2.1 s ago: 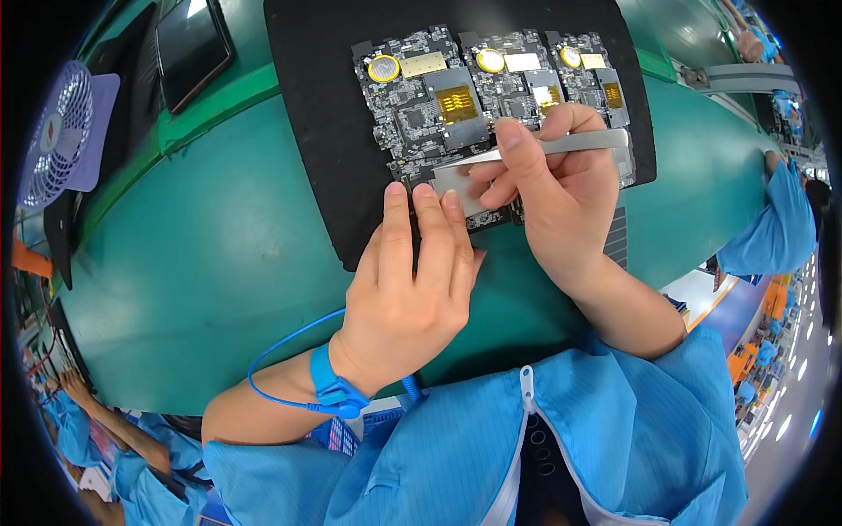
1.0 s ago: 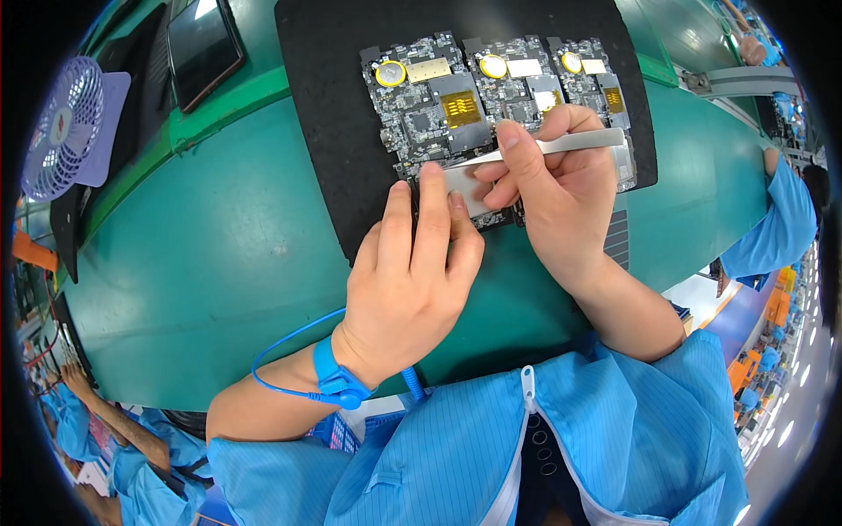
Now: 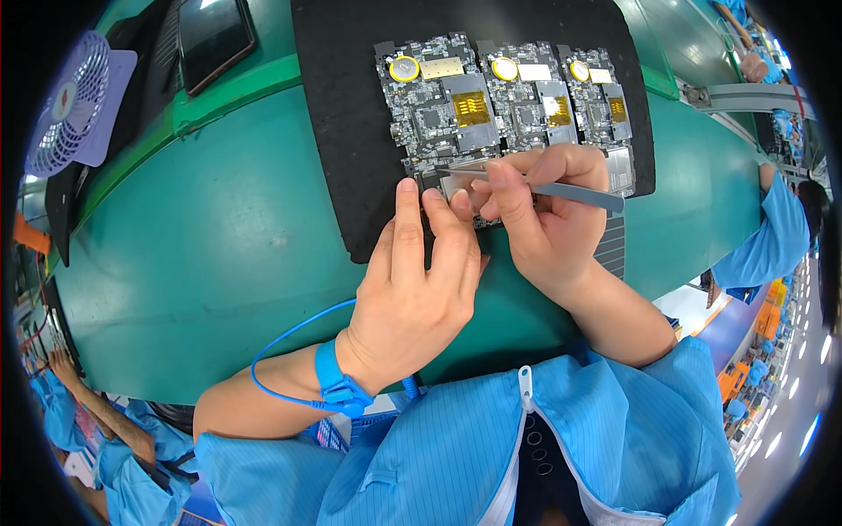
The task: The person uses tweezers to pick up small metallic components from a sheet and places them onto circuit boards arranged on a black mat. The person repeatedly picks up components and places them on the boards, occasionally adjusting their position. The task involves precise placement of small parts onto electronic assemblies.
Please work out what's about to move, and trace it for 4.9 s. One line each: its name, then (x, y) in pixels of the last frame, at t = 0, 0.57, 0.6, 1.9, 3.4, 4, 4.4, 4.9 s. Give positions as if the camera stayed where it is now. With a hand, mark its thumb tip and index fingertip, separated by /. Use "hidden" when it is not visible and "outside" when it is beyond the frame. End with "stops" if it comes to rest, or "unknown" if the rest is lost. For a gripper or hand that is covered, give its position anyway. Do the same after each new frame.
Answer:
metal tweezers: (539, 187) (550, 186) (552, 180) (671, 165) (658, 207) stops
black mat with three circuit boards: (482, 113) (482, 113) (482, 113) (547, 125) (773, 232) (773, 232) hidden hidden
left hand: (463, 256)/(458, 203) (461, 252)/(462, 198) (460, 251)/(463, 196) (353, 131)/(350, 142) (614, 290)/(640, 255) (572, 278)/(611, 245) (574, 287)/(612, 245) unknown
right hand: (490, 172)/(526, 170) (502, 174)/(535, 168) (510, 168)/(543, 161) (665, 173)/(654, 158) (657, 196)/(655, 197) (649, 202)/(649, 207) stops

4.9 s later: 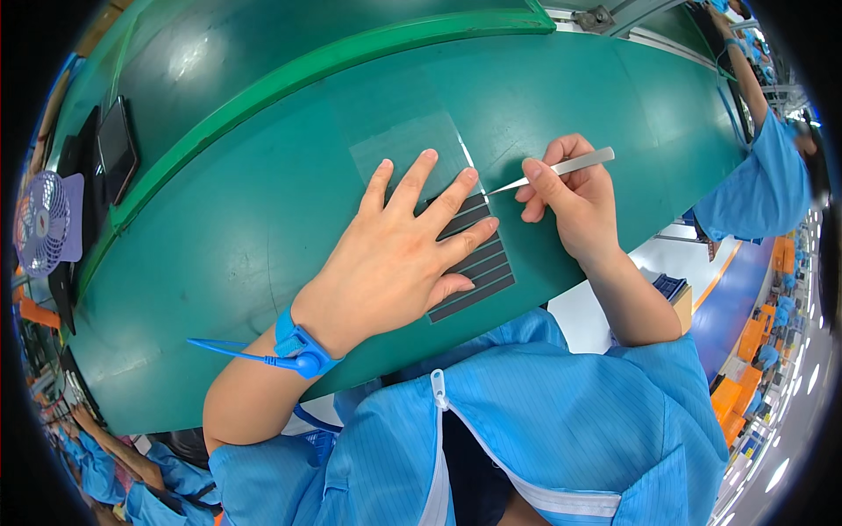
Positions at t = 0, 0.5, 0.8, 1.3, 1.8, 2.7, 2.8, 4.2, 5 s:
metal tweezers: (553, 171) (555, 173) (555, 172) (562, 164) (496, 55) hidden hidden (549, 41) (562, 34)
small dark square pad: (479, 199) (479, 199) (479, 199) (494, 187) hidden hidden hidden hidden (519, 20)
right hand: (532, 162)/(543, 164) (537, 163)/(548, 166) (542, 161)/(551, 164) (559, 145)/(565, 150) (503, 35)/(513, 48) (523, 42)/(512, 49) (522, 42)/(512, 50) (560, 33)/(547, 30) (573, 23)/(567, 31)

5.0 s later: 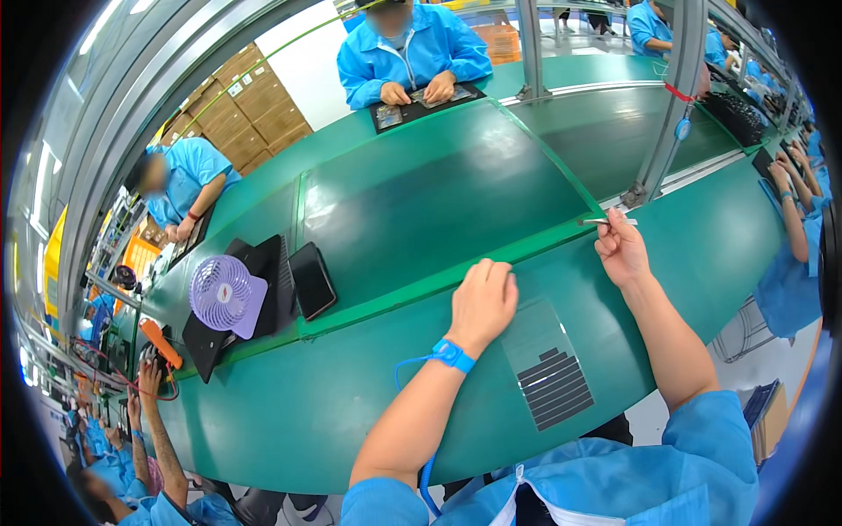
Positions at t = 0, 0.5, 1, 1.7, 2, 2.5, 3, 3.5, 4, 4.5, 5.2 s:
metal tweezers: (610, 221) (620, 205) (618, 191) (616, 199) stops
left hand: (508, 287)/(510, 274) (519, 280)/(521, 268) (510, 268)/(513, 256) (503, 269)/(507, 258) (498, 271)/(501, 255) (497, 271)/(498, 254) (479, 267)/(482, 251) (473, 267)/(473, 248) (474, 268)/(477, 250) (478, 267)/(481, 250) (459, 265)/(457, 246)
right hand: (615, 209)/(613, 217) (630, 206)/(619, 197) (626, 194)/(617, 194) (624, 198)/(617, 201) (625, 198)/(614, 195) (625, 198)/(614, 196) (625, 196)/(617, 199) (621, 200)/(612, 202) (620, 200)/(613, 208) (619, 198)/(611, 207) (622, 191)/(616, 200)

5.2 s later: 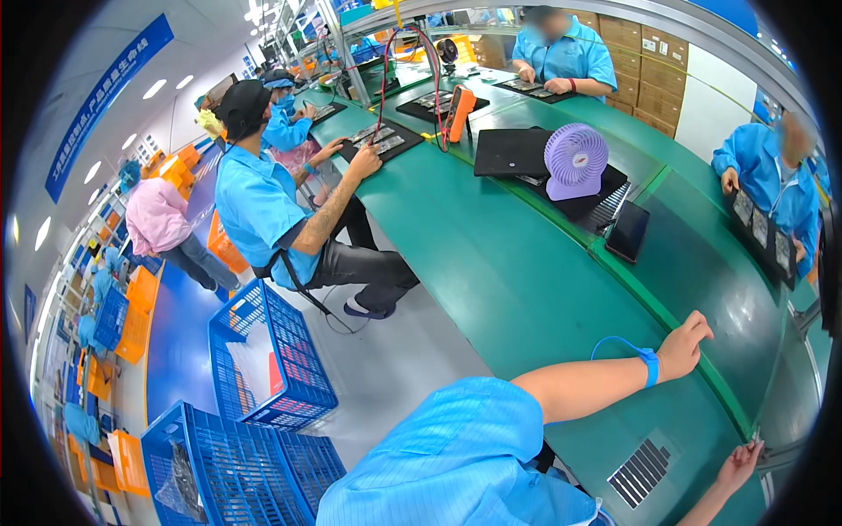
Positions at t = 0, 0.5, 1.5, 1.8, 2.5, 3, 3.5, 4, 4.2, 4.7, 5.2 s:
metal tweezers: (755, 439) (756, 441) (757, 442) (731, 432) (721, 429) (722, 428) (722, 429) (720, 440) (717, 441) (712, 445) (704, 448)
black mat with three circuit boards: (760, 234) (760, 234) (712, 328) (672, 379) (658, 381) stops
small dark square pad: hidden hidden (754, 420) (709, 411) (686, 421) (686, 421) (688, 420) (692, 420) (692, 420) (692, 420) hidden
left hand: (691, 346)/(706, 336) (687, 344)/(706, 335) (671, 348)/(678, 345) (611, 407)/(630, 403) (666, 445)/(683, 434) (664, 447)/(684, 434) (668, 442)/(684, 433) (663, 447)/(682, 435) stops
right hand: (761, 444)/(754, 443) (755, 444)/(753, 440) (764, 441)/(758, 445) (743, 421)/(735, 432) (726, 417)/(725, 424) (726, 417)/(726, 424) (725, 417)/(725, 424) (718, 430)/(724, 436) (712, 430)/(719, 437) (707, 431)/(713, 439) (700, 429)/(706, 438)

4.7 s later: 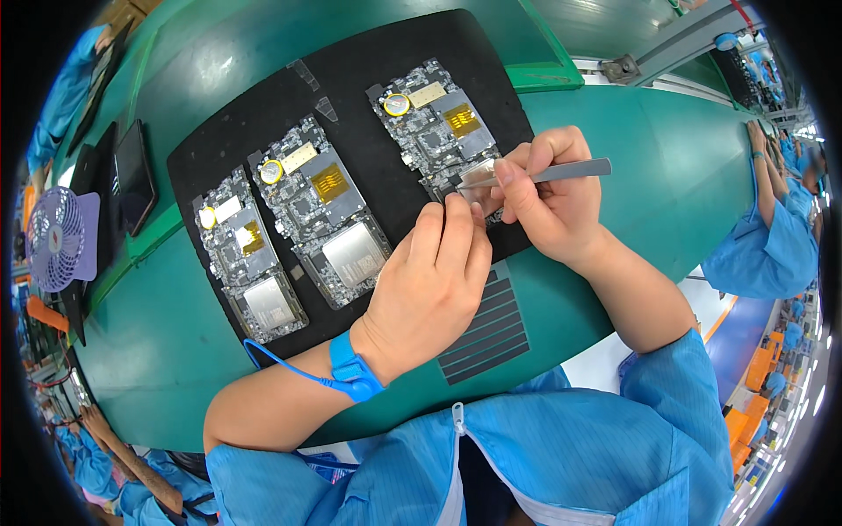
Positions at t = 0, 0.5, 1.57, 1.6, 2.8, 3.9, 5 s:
metal tweezers: (534, 176) (526, 201) (568, 247) (571, 245) (564, 254) (400, 185) (409, 204)
small dark square pad: hidden hidden (489, 261) (489, 261) (492, 288) (336, 237) hidden
left hand: (462, 256)/(472, 211) (461, 258)/(468, 211) (472, 387)/(481, 334) (460, 378)/(471, 329) (487, 369)/(485, 315) (384, 317)/(356, 273) (381, 316)/(362, 271)
right hand: (497, 172)/(526, 165) (481, 188)/(509, 189) (560, 236)/(567, 229) (562, 234)/(568, 227) (544, 250)/(560, 241) (377, 171)/(403, 163) (369, 209)/(395, 192)

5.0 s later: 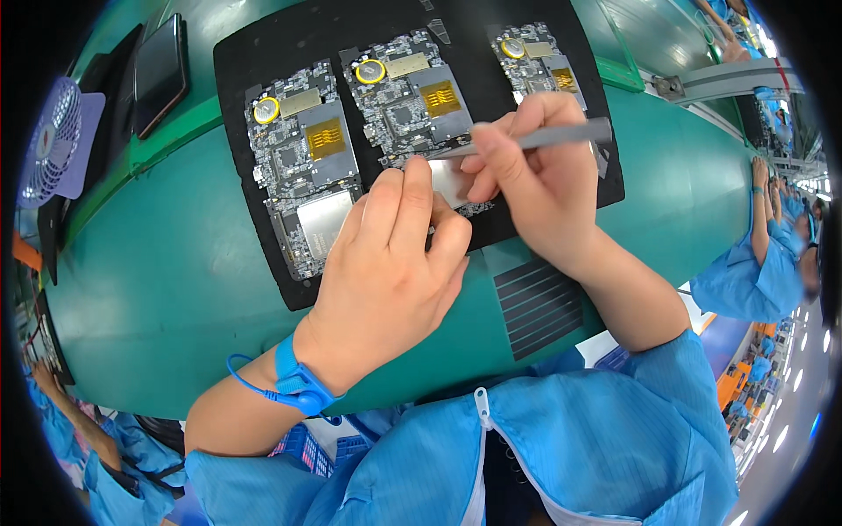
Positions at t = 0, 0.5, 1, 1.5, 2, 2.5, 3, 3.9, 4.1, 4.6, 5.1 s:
metal tweezers: (518, 142) (517, 158) (592, 183) (611, 224) (610, 220) (612, 223) (486, 153) (412, 150) (412, 151) (416, 150) (418, 158)
small dark square pad: hidden hidden hidden (540, 239) (540, 239) (545, 240) (379, 190) (326, 202) (327, 203) (329, 202) hidden
left hand: (439, 262)/(438, 205) (443, 255)/(433, 199) (449, 271)/(461, 218) (510, 317)/(531, 264) (514, 317)/(534, 264) (515, 316)/(534, 264) (376, 275)/(334, 220) (390, 277)/(352, 232) (391, 277)/(353, 233) (385, 276)/(357, 235) (380, 279)/(359, 234)
right hand: (477, 137)/(501, 129) (467, 159)/(490, 143) (564, 177)/(585, 165) (595, 215)/(605, 213) (599, 209)/(608, 208) (605, 211)/(614, 211) (486, 135)/(500, 133) (395, 130)/(422, 129) (395, 130)/(423, 127) (399, 132)/(423, 127) (393, 145)/(420, 135)

